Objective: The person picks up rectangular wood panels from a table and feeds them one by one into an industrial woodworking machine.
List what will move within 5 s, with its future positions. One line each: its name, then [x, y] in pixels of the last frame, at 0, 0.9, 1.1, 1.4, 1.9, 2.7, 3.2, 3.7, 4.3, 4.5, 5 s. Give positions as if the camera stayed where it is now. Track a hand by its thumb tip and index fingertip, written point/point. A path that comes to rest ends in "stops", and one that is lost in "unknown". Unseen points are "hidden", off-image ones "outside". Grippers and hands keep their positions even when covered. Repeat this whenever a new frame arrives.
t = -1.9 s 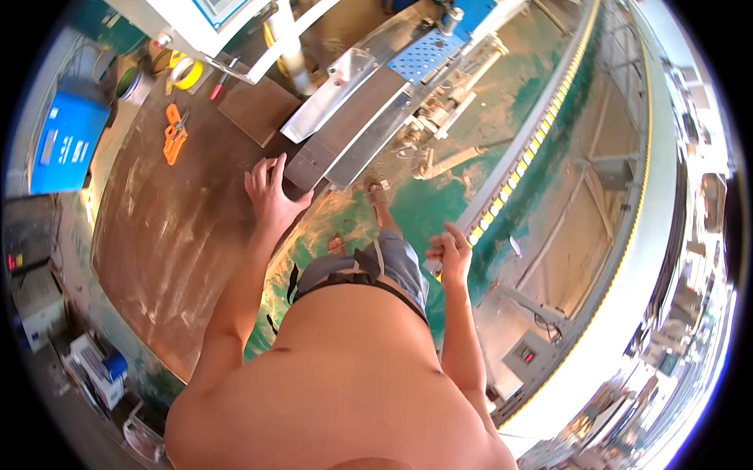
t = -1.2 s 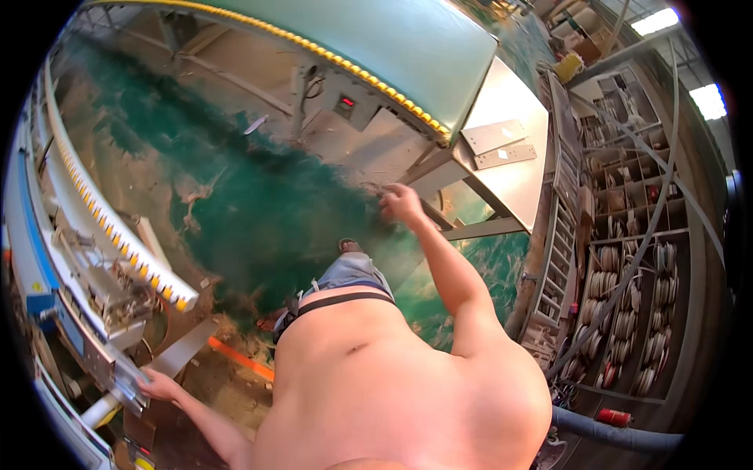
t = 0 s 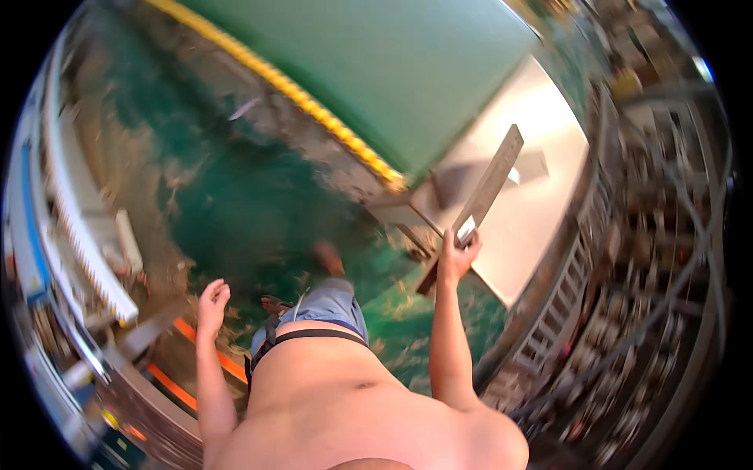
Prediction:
brown labeled panel with large holes: [476, 206] [128, 440] [134, 440] [133, 423] [96, 374] [69, 338] [70, 337] hidden hidden hidden hidden
wide brown labeled panel: [474, 179] [474, 179] [474, 179] [474, 179] [474, 179] [474, 179] [474, 179] [474, 179] [474, 179] [494, 184] [476, 239]
left hand: [227, 290]/[223, 281] [164, 438]/[140, 432] [179, 439]/[160, 439] [190, 421]/[179, 429] [168, 396]/[164, 405] [123, 355]/[121, 369] [102, 324]/[110, 335] [154, 332]/[156, 332] [237, 378]/[241, 378] [215, 345]/[216, 344] [244, 279]/[242, 274]
right hand: [451, 233]/[475, 232] [116, 331]/[101, 349] [106, 339]/[100, 359] [111, 338]/[112, 359] [100, 316]/[95, 298] [75, 280]/[74, 278] [95, 266]/[97, 263] [161, 253]/[164, 246] [428, 188]/[440, 182] [458, 190]/[473, 188] [462, 278]/[466, 283]

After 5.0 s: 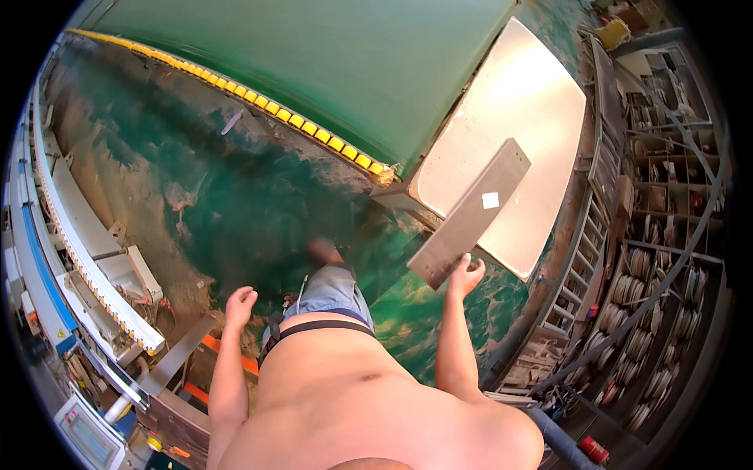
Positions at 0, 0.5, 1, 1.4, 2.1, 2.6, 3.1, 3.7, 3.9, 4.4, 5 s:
wide brown labeled panel: [473, 214] [385, 158] [144, 352] [151, 390] [139, 396] [115, 375] [112, 373] hidden hidden hidden hidden
narrow brown wood strip: hidden hidden [62, 119] [62, 119] [62, 119] [62, 119] [62, 119] [62, 119] [62, 119] [62, 119] [286, 47]
left hand: [256, 294]/[253, 290] [246, 319]/[251, 324] [232, 362]/[229, 356] [196, 393]/[197, 386] [201, 412]/[206, 414] [163, 386]/[170, 391] [137, 359]/[142, 366] [198, 349]/[200, 349] [262, 372]/[271, 379] [263, 356]/[264, 358] [272, 349]/[275, 352]
right hand: [468, 254]/[474, 258] [415, 194]/[410, 197] [155, 312]/[166, 309] [160, 364]/[165, 358] [130, 354]/[122, 334] [103, 326]/[98, 309] [98, 294]/[99, 290] [242, 238]/[247, 236] [279, 205]/[285, 201] [286, 55]/[301, 40] [356, 30]/[384, 31]

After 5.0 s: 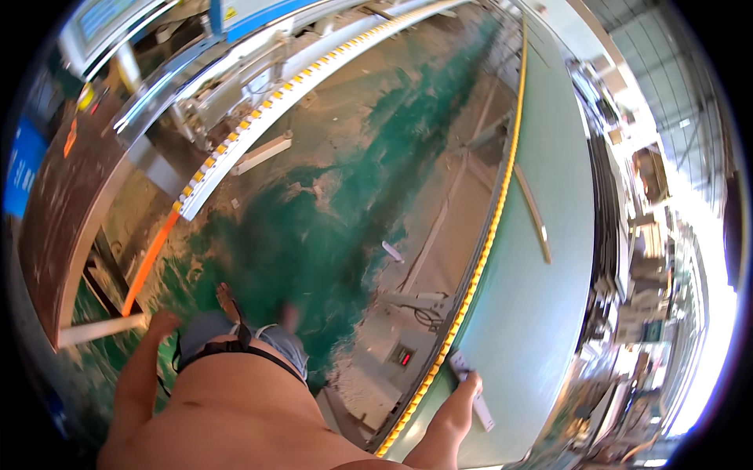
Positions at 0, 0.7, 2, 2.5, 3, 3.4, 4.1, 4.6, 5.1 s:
narrow brown wood strip: [473, 391] [194, 213] [136, 160] [153, 141] [176, 130] [187, 116] hidden hidden hidden
narrow brown wood strip: [534, 213] [534, 213] [534, 213] [534, 213] [534, 213] [534, 213] [534, 213] outside [309, 244]
left hand: [181, 324]/[177, 324] [102, 206]/[107, 200] [91, 225]/[83, 214] [101, 203]/[93, 189] [125, 152]/[116, 134] [154, 116]/[145, 99] [154, 261]/[154, 252] [188, 280]/[184, 279] [158, 198]/[171, 193]
right hand: [478, 370]/[478, 389] [208, 240]/[199, 209] [150, 124]/[175, 111] [171, 104]/[174, 105] [212, 77]/[208, 71] [234, 130]/[239, 127] [358, 457]/[361, 462] [394, 465]/[387, 467] [307, 360]/[331, 342]

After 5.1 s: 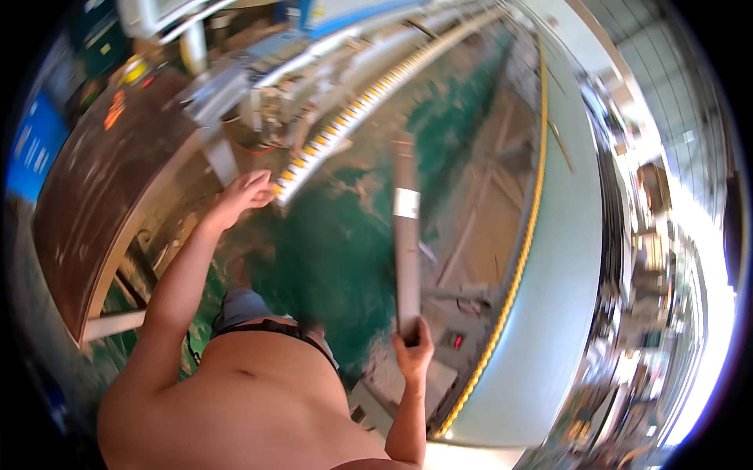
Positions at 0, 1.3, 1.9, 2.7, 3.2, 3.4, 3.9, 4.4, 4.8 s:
narrow brown wood strip: [406, 235] [193, 106] [232, 72] [240, 65] hidden hidden hidden hidden hidden
long brown labeled panel: [560, 147] [560, 147] [560, 147] [560, 147] [560, 147] [560, 147] [524, 343] [529, 352] [380, 194]
left hand: [263, 177]/[268, 176] [153, 199]/[144, 188] [184, 152]/[173, 145] [244, 98]/[231, 105] [241, 227]/[239, 229] [192, 299]/[186, 308] [267, 273]/[260, 261] [254, 304]/[248, 303] [212, 214]/[219, 220]
right hand: [399, 337]/[419, 321] [237, 104]/[255, 97] [276, 81]/[267, 82] [353, 150]/[353, 147] [402, 310]/[398, 311] [447, 317]/[444, 319] [503, 345]/[507, 352] [517, 348]/[518, 361] [402, 249]/[406, 217]

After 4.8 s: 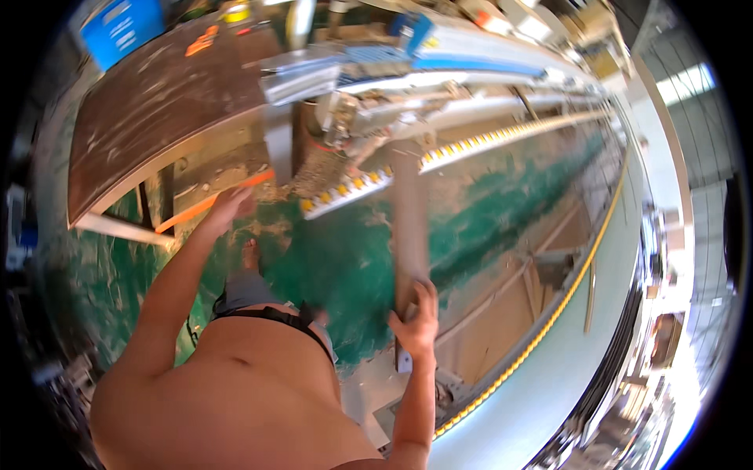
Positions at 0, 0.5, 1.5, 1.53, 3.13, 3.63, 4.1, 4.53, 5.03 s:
long brown labeled panel: [409, 253] [263, 135] [297, 82] [301, 82] hidden hidden hidden hidden hidden
long brown labeled panel: [591, 294] [591, 294] [591, 294] [591, 294] [591, 294] [427, 467] [482, 378] [276, 183] [287, 127]
left hand: [245, 189]/[249, 197] [181, 170]/[189, 173] [222, 139]/[213, 143] [226, 137]/[218, 141] [204, 236]/[199, 231] [284, 248]/[276, 245] [340, 234]/[336, 230] [204, 133]/[213, 141] [197, 147]/[207, 150]
right hand: [402, 316]/[422, 289] [304, 130]/[275, 108] [343, 96]/[355, 94] [348, 95]/[357, 92] [433, 415]/[432, 416] [427, 446]/[414, 460] [441, 407]/[461, 403] [323, 231]/[309, 196] [331, 111]/[343, 105]

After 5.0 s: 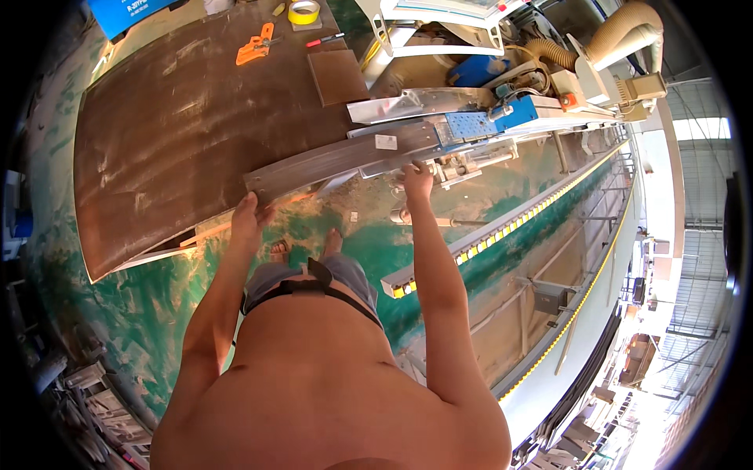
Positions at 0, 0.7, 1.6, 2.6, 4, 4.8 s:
long brown labeled panel: [344, 160] [359, 154] [401, 140] hidden hidden hidden
long brown labeled panel: [565, 347] [565, 347] [565, 347] [565, 347] [373, 266] [345, 151]
left hand: [252, 195]/[262, 193] [291, 191]/[279, 196] [390, 157]/[377, 155] [215, 262]/[210, 260] [299, 187]/[292, 174] [265, 198]/[263, 207]
right hand: [405, 167]/[414, 158] [414, 154]/[427, 150] [464, 186]/[464, 180] [446, 431]/[442, 433] [399, 329]/[411, 296] [403, 154]/[419, 145]

